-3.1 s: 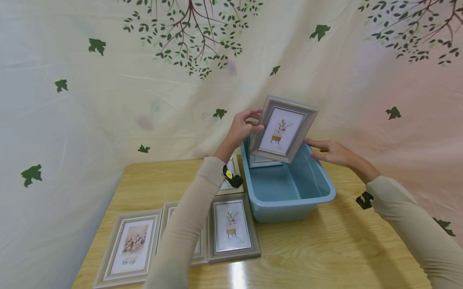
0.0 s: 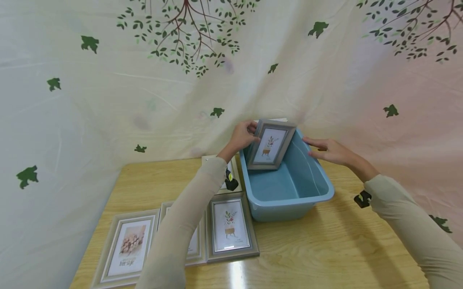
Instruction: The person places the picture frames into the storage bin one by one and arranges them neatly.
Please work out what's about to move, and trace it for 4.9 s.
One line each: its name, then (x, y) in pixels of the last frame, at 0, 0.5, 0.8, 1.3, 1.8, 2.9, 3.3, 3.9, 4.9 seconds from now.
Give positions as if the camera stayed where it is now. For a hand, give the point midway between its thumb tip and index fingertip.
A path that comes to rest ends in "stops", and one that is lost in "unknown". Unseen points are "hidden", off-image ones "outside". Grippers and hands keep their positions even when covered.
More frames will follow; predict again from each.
left hand: (260, 133) (256, 129) (256, 129) (253, 130) (254, 130) (253, 129) (246, 126) (224, 135) (206, 161)

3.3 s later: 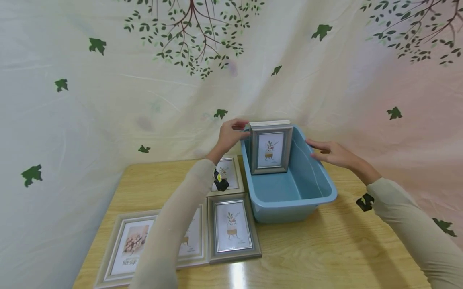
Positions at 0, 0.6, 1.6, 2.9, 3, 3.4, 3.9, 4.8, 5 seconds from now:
left hand: (249, 128) (227, 136) (209, 162) (211, 169) (211, 170) (211, 169) (211, 168) stops

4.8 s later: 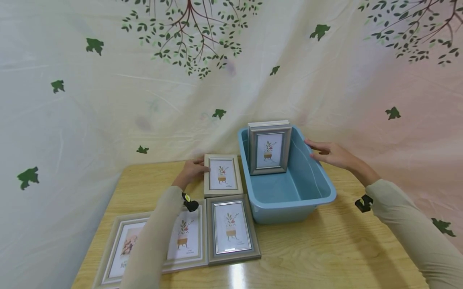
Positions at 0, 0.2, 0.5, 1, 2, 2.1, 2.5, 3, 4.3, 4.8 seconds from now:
cream picture frame with plant print: (223, 174) (223, 174) (223, 173) (224, 173) (224, 169) (224, 168) (223, 167) (219, 163) (205, 143) (210, 134)
left hand: (209, 165) (208, 165) (207, 164) (208, 162) (208, 157) (208, 157) (207, 155) (205, 149) (187, 127) (191, 117)

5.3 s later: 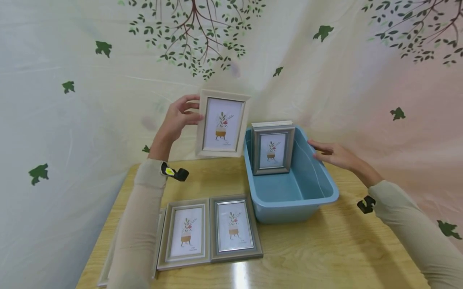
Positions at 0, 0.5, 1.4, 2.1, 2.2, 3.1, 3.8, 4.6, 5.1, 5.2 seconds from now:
cream picture frame with plant print: (223, 124) (234, 120) (256, 117) (268, 121) (269, 121) (275, 132) (276, 142) (277, 146) stops
left hand: (203, 107) (212, 103) (232, 103) (246, 107) (247, 108) (256, 118) (260, 127) (262, 132) stops

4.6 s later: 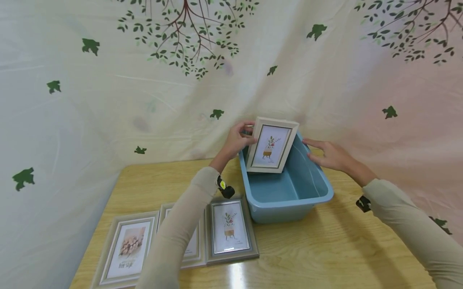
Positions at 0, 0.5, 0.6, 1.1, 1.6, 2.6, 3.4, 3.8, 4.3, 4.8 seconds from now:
cream picture frame with plant print: (271, 146) (271, 148) (271, 147) (271, 149) (270, 149) (271, 153) stops

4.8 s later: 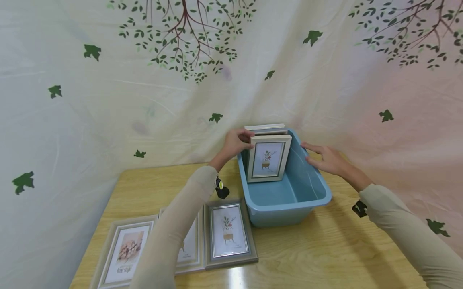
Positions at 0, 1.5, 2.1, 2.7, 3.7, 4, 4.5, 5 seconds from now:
left hand: (255, 141) (249, 136) (229, 149) (218, 187) (215, 200) (216, 201) (216, 200) (217, 195)

